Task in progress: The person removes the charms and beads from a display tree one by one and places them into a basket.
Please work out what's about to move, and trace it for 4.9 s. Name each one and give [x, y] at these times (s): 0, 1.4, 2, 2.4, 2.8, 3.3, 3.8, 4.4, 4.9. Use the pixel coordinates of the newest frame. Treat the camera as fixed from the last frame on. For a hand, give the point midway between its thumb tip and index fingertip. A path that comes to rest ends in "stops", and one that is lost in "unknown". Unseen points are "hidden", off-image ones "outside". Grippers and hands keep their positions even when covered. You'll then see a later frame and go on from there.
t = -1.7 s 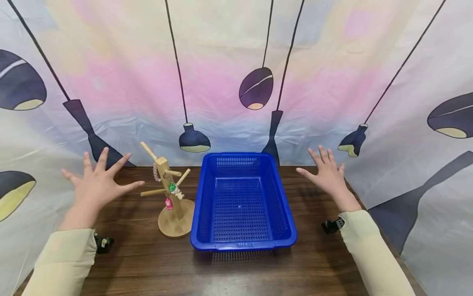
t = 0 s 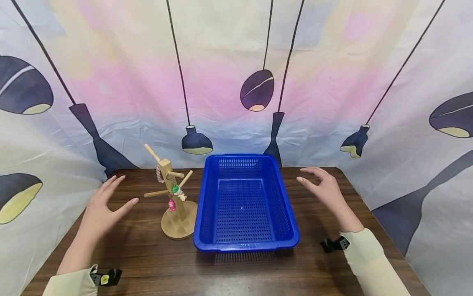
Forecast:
left hand: [123, 188] [141, 187] [145, 188] [149, 190] [152, 190] stops
right hand: [295, 174] [238, 166] [211, 171] [198, 171] [187, 171] [176, 172] [171, 171] [168, 172] [167, 172]

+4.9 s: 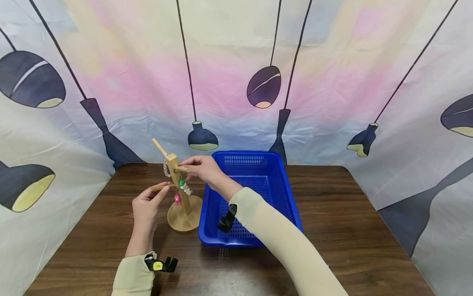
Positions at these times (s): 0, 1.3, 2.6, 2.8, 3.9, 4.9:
green and white charm keychain: [183, 183] [183, 184] [187, 185] [188, 185] [191, 186] [200, 183]
right hand: [173, 167] [176, 167] [180, 169] [181, 170] [184, 171] [191, 166]

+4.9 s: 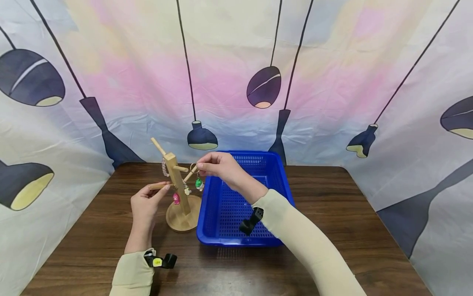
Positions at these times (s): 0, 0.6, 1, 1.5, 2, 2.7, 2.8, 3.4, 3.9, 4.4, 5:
green and white charm keychain: [199, 183] [212, 183] [217, 186] [220, 190] [220, 193] [221, 194] [222, 194] [226, 194] [230, 193] stops
right hand: [191, 166] [203, 169] [210, 173] [213, 177] [214, 181] [215, 183] [215, 183] [221, 182] [226, 182] [230, 181] [231, 181]

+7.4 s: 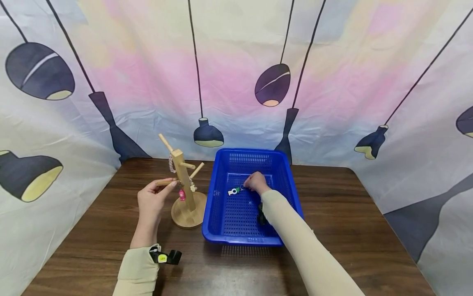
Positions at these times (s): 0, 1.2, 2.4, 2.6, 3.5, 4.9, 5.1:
right hand: [239, 187] [238, 187] [228, 173] [226, 170] [202, 162] [194, 164] [195, 165]

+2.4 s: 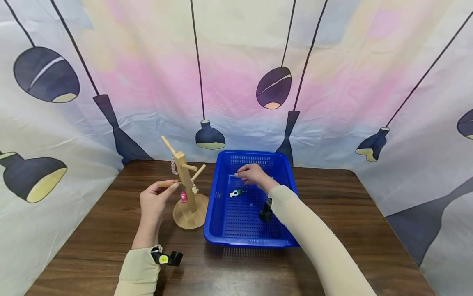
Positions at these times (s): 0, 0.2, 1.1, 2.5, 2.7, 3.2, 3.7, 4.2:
right hand: [230, 174] [227, 172] [204, 164] [196, 166] [197, 166] [198, 169] [200, 173] [201, 179]

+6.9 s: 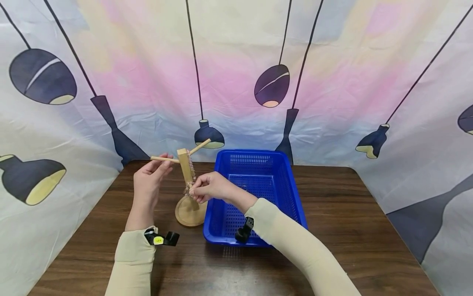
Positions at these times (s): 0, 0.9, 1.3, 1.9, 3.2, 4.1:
right hand: [184, 195] [184, 195] [184, 193] [188, 185] stops

